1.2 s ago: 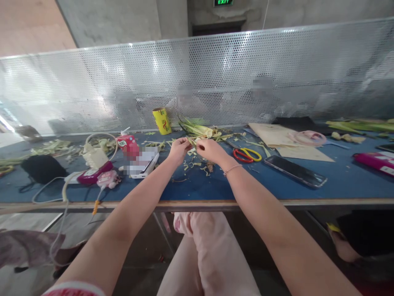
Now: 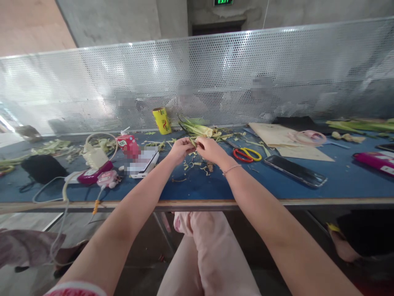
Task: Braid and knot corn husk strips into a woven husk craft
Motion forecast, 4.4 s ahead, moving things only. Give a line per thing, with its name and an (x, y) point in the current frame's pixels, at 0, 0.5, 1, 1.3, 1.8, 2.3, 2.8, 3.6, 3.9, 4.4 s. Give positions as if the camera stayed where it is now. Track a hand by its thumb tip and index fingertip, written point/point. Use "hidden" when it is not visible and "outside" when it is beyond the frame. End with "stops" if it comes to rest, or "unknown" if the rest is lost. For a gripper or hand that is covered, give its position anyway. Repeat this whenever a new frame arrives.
left hand: (199, 145)/(193, 145) (198, 144)/(192, 143) (199, 146)/(192, 145) (198, 145)/(191, 144) (194, 143)/(188, 143) (194, 143)/(191, 144) (191, 142)/(188, 143) (194, 142)/(190, 147) (196, 139)/(190, 149) (200, 145)/(194, 147)
right hand: (199, 147)/(200, 148) (200, 143)/(199, 145) (199, 146)/(197, 148) (199, 145)/(199, 149) (198, 150)/(202, 153) (195, 152)/(201, 155) (191, 154)/(195, 156) (190, 156)/(192, 159) (193, 147)/(192, 152) (207, 143)/(203, 144)

